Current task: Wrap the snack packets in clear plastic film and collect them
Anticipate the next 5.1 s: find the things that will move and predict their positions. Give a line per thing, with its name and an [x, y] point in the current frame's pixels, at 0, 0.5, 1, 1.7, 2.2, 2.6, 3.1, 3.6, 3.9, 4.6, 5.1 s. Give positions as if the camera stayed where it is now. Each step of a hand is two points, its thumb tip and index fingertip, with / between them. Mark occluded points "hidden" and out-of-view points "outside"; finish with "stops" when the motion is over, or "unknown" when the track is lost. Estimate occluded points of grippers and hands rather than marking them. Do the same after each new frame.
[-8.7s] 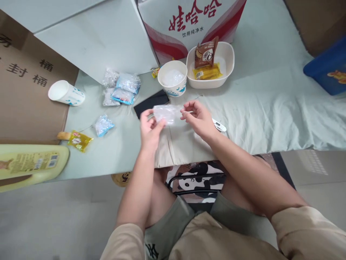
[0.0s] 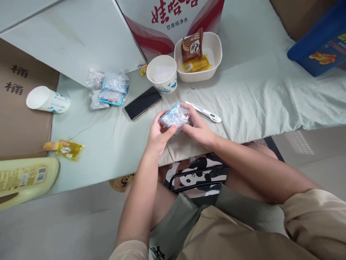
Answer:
blue snack packet: [175, 117] [161, 112] [156, 109] [174, 120] [176, 121] [176, 122] [175, 126] [174, 127] [174, 123] [176, 126] [174, 131]
crinkled sheet of clear plastic film: [176, 116] [163, 111] [157, 108] [174, 116] [175, 119] [175, 118] [164, 121] [162, 119] [160, 123] [163, 129] [170, 147]
white utility knife: [204, 112] [199, 108] [176, 114] [194, 100] [199, 105] stops
left hand: [174, 123]/[165, 112] [165, 120]/[151, 110] [160, 116]/[146, 109] [176, 126]/[168, 118] [179, 127]/[176, 123] [178, 126]/[175, 124] [154, 117]/[152, 119] [159, 116]/[153, 119] [146, 121]/[142, 116] [151, 125]/[150, 123] [159, 159]/[165, 151]
right hand: [179, 127]/[176, 106] [202, 111]/[203, 108] [181, 119]/[174, 114] [195, 112]/[188, 105] [184, 120]/[182, 121] [184, 118]/[182, 117] [185, 123]/[177, 115] [182, 125]/[180, 127] [201, 118]/[190, 117] [192, 115]/[188, 115] [193, 145]/[192, 145]

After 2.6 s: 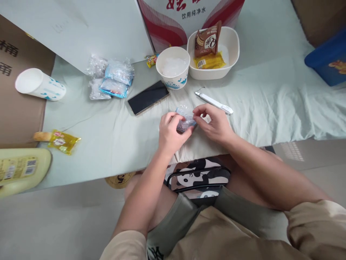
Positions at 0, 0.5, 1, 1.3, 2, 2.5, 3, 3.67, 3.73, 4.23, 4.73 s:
blue snack packet: [185, 121] [183, 125] [183, 126] [183, 122] [185, 125] [183, 130] [184, 131] [179, 131] [180, 128] [212, 107] [229, 46]
crinkled sheet of clear plastic film: [185, 116] [173, 118] [171, 116] [167, 120] [171, 127] [177, 147] [174, 154] [172, 151] [172, 151] [176, 145] [174, 143]
left hand: [187, 125]/[183, 123] [162, 113]/[159, 115] [168, 113]/[161, 116] [152, 117]/[148, 112] [159, 122]/[158, 120] [165, 159]/[172, 151] [163, 168]/[169, 162] [163, 129]/[161, 129] [170, 135]/[164, 131] [152, 120]/[152, 124] [158, 120]/[156, 123]
right hand: [195, 117]/[193, 116] [194, 123]/[186, 113] [192, 124]/[189, 127] [211, 119]/[199, 117] [203, 115]/[198, 115] [202, 146]/[199, 146] [203, 139]/[191, 125] [187, 137]/[173, 128] [186, 136]/[173, 127] [211, 108]/[206, 100] [237, 11]/[236, 18]

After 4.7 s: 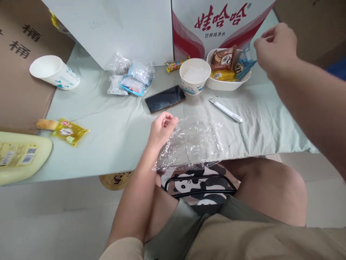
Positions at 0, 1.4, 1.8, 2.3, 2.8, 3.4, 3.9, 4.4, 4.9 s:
crinkled sheet of clear plastic film: [189, 143] [183, 143] [182, 142] [179, 136] [178, 134] [177, 133] [180, 145] [189, 139] [187, 143]
left hand: [177, 119]/[173, 122] [171, 121]/[164, 111] [176, 132]/[171, 133] [164, 130]/[161, 136] [170, 141]/[164, 136] [161, 137]/[156, 134] [164, 162]/[161, 156] [192, 156]/[198, 155] [181, 151]/[179, 126]
right hand: [256, 40]/[254, 45] [199, 157]/[188, 137] [197, 155]/[188, 137] [196, 153]/[189, 137] [196, 153]/[189, 137] [195, 153]/[189, 137] [196, 154]/[189, 137] [195, 154]/[189, 137] [203, 162]/[194, 135]

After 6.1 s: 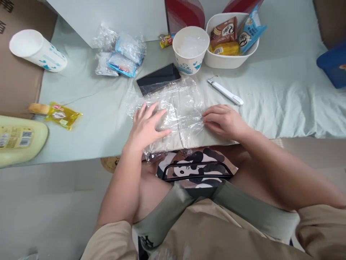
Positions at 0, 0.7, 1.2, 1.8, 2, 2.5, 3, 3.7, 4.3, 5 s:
crinkled sheet of clear plastic film: [176, 116] [177, 115] [177, 115] [177, 115] [177, 117] [178, 116] [179, 118] [188, 130] [186, 126] [187, 126]
right hand: [205, 121]/[201, 124] [217, 112]/[212, 107] [205, 115]/[208, 107] [206, 117]/[208, 106] [205, 124]/[203, 111] [205, 116]/[207, 108] [208, 133]/[203, 110] [200, 131]/[194, 106] [202, 131]/[200, 101] [201, 134]/[196, 110]

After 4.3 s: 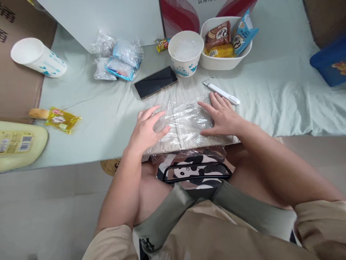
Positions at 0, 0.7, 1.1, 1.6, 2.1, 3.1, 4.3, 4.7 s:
crinkled sheet of clear plastic film: [184, 127] [185, 127] [184, 124] [189, 128] [190, 126] [190, 127] [188, 135] [189, 133]
left hand: [169, 126]/[167, 112] [171, 117]/[171, 107] [166, 115]/[164, 105] [175, 128]/[174, 112] stops
right hand: [200, 132]/[197, 103] [200, 135]/[193, 111] [201, 130]/[197, 109] [208, 109]/[206, 109] [211, 103]/[214, 98] [215, 95]/[218, 87] [211, 116]/[208, 101] [216, 114]/[215, 104]

